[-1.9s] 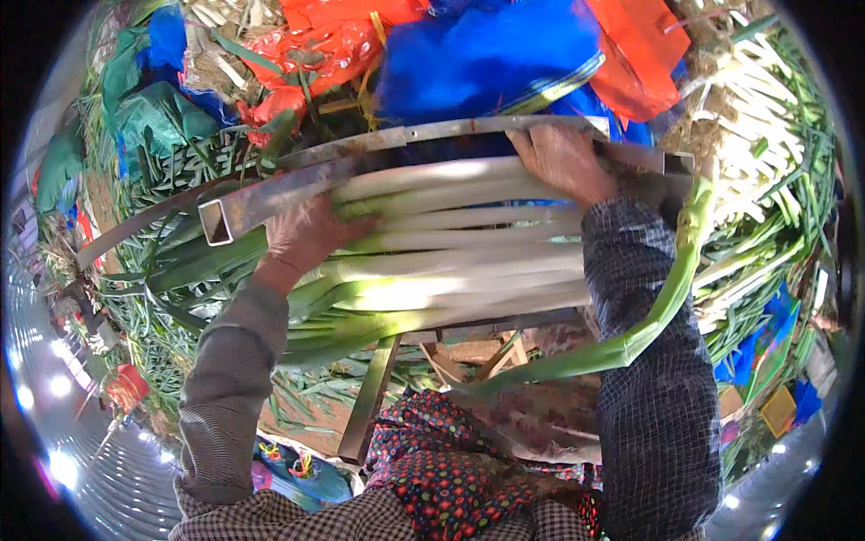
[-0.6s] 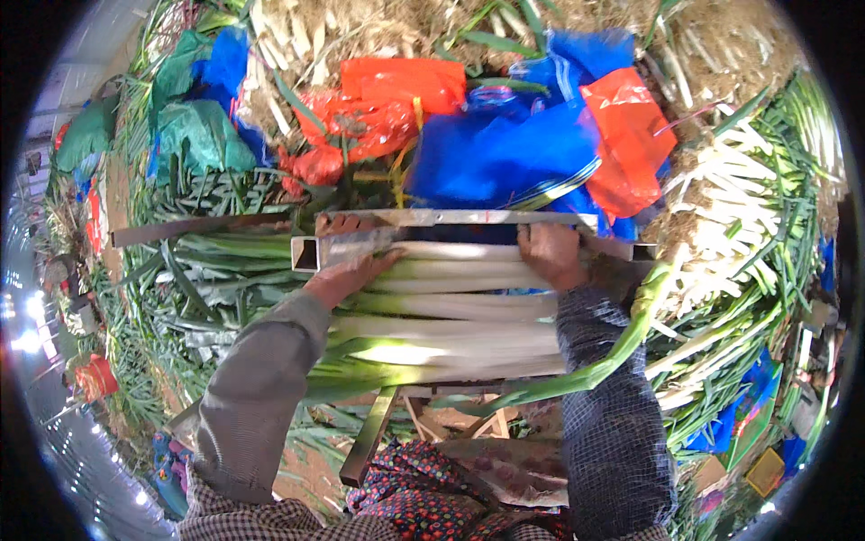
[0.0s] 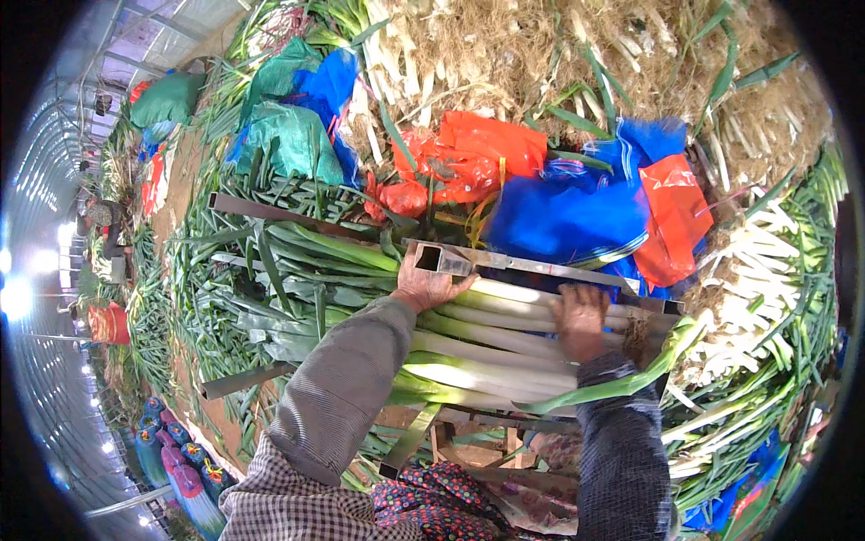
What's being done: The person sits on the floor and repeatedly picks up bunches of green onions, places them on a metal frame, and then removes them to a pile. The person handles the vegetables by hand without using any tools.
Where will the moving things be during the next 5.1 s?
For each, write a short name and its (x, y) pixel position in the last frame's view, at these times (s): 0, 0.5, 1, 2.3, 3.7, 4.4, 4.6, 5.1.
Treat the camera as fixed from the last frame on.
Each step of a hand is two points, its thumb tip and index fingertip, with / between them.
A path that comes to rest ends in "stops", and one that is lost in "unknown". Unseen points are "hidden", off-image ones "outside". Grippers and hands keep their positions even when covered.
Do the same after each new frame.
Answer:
bunch of long green onions: (453, 291) (430, 282) (419, 279) (454, 286) (484, 288) stops
left hand: (471, 279)/(457, 260) (428, 270)/(428, 255) (332, 247)/(323, 248) (477, 335)/(488, 299) (486, 337)/(481, 328) (494, 338)/(484, 328) (497, 340)/(488, 331) (494, 334)/(487, 326)
right hand: (556, 301)/(566, 289) (550, 303)/(560, 294) (551, 302)/(560, 293) (558, 307)/(570, 291) (586, 344)/(587, 326) (587, 356)/(589, 335) (581, 352)/(581, 334) (585, 348)/(587, 329)

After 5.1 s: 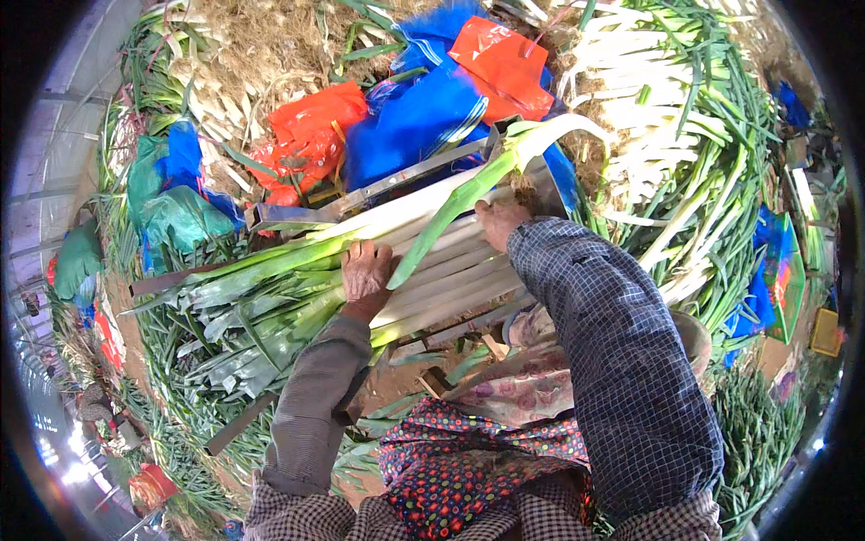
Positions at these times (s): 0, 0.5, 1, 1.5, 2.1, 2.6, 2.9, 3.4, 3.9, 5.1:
green onion with a bent leaf: (511, 160) (511, 160) (511, 160) (511, 160) (460, 138) (733, 170) (728, 190) stops
bunch of thick green onions: hidden hidden hidden (691, 220) (691, 220) (691, 220) (678, 218) (704, 254) (659, 331) (631, 343)
left hand: (396, 261)/(385, 258) (404, 264)/(392, 262) (383, 269)/(372, 269) (372, 269)/(372, 264) (357, 265)/(351, 265) (343, 260)/(339, 262) (332, 262)/(331, 258) (421, 214)/(422, 204) (631, 351)/(623, 329) (610, 353)/(601, 348)
right hand: (491, 226)/(485, 210) (466, 232)/(469, 225) (459, 230)/(469, 223) (460, 226)/(456, 215) (543, 138)/(547, 124) (719, 201)/(719, 205) (630, 261)/(646, 266) (670, 301)/(675, 294) (607, 423)/(630, 403) (613, 426)/(607, 408)

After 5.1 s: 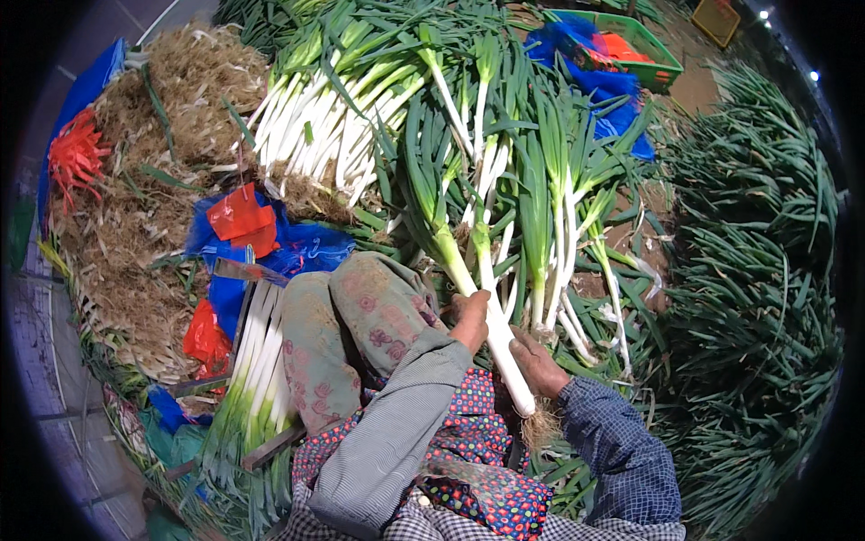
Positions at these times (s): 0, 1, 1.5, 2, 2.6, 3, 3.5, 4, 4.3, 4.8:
bunch of thick green onions: (466, 270) (473, 264) (133, 341) (225, 417) (237, 393) (242, 381) (251, 374) (238, 357) stops
left hand: (481, 291)/(475, 296) (425, 222)/(463, 208) (131, 339)/(137, 275) (255, 448)/(261, 437) (254, 394)/(246, 392) (265, 402)/(253, 393) (301, 350)/(275, 329) (291, 346)/(265, 327) (290, 351)/(261, 327) (278, 204)/(270, 201)
right hand: (509, 346)/(512, 333) (561, 453)/(577, 371) (416, 320)/(342, 260) (259, 290)/(251, 287) (291, 304)/(280, 306) (286, 308)/(289, 303) (280, 330)/(283, 327) (251, 284)/(233, 265) (544, 264)/(550, 268) (422, 226)/(424, 228)

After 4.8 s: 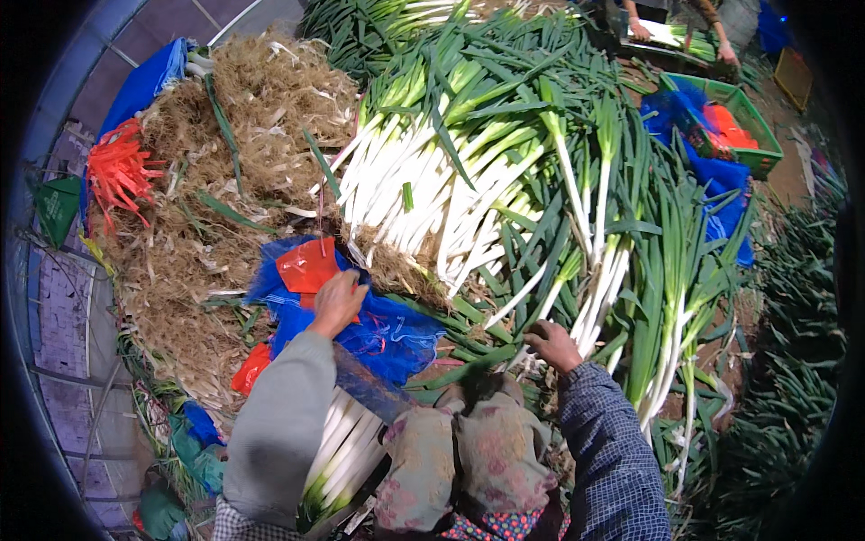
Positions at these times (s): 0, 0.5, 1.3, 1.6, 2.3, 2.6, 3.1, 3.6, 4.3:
small bunch of slender green onions: (399, 169) (404, 158) (490, 191) (531, 203) (513, 250) stops
thick green onion with broad leaves: hidden hidden (471, 169) (503, 177) (556, 202) (570, 204) (549, 221) (563, 282) (559, 289)
long straight green onion: hidden hidden hidden hidden (500, 192) (500, 192) (499, 195) (571, 236) (736, 366)
left hand: (365, 287)/(356, 278) (391, 242)/(374, 208) (499, 315)/(469, 287) (500, 286)/(478, 272) (494, 305)/(484, 308) (488, 320)/(482, 320) (521, 306)/(510, 308) (570, 346)/(561, 349) (677, 388)/(696, 339)
right hand: (527, 338)/(527, 336) (506, 352)/(508, 352) (475, 268)/(490, 255) (526, 303)/(538, 290) (581, 328)/(581, 311) (578, 331)/(571, 331) (560, 344)/(559, 336) (557, 361)/(563, 343) (637, 499)/(650, 487)

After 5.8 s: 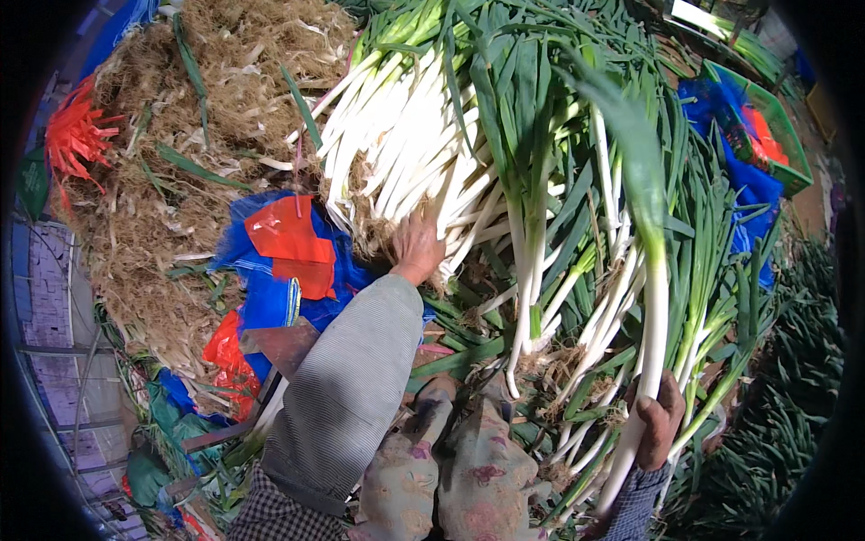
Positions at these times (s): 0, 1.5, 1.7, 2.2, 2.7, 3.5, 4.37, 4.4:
long straight green onion: (655, 270) (589, 281) (590, 287) (587, 282) stops
bunch of white-stalked green onions: (406, 108) (419, 105) (418, 114) (452, 176) (540, 305) (514, 419) (497, 414) (496, 411)
left hand: (438, 241)/(426, 211) (403, 183)/(372, 159) (399, 183)/(373, 162) (463, 278)/(431, 243) (538, 387)/(487, 360) (506, 427)/(521, 420) (548, 458)/(553, 447) (550, 456)/(555, 446)
right hand: (644, 398)/(641, 377) (578, 375)/(598, 356) (579, 377)/(598, 355) (577, 366)/(595, 347) (512, 358)/(517, 328) (567, 392)/(573, 377) (560, 423)/(569, 399) (564, 423)/(570, 402)

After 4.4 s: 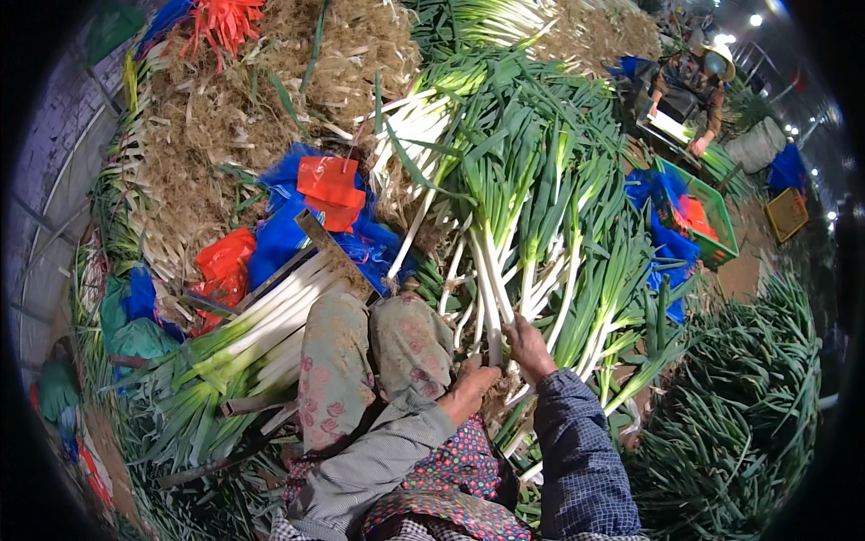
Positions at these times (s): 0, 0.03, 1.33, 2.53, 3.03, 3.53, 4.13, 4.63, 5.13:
bunch of white-stalked green onions: (487, 250) (486, 252) (493, 258) (496, 303) (419, 264) (382, 262) (306, 271) (146, 310) (277, 381)
left hand: (492, 375)/(496, 370) (493, 376)/(497, 371) (510, 386)/(492, 364) (491, 313)/(512, 315) (440, 249)/(422, 246) (404, 242)/(375, 240) (237, 247)/(273, 208) (79, 396)/(74, 341) (223, 428)/(229, 413)
right hand: (507, 327)/(512, 319) (510, 326)/(513, 322) (493, 347)/(513, 324) (525, 457)/(551, 405) (526, 480)/(526, 458) (487, 394)/(501, 346) (512, 417)/(501, 366) (342, 228)/(313, 201) (372, 305)/(355, 299)

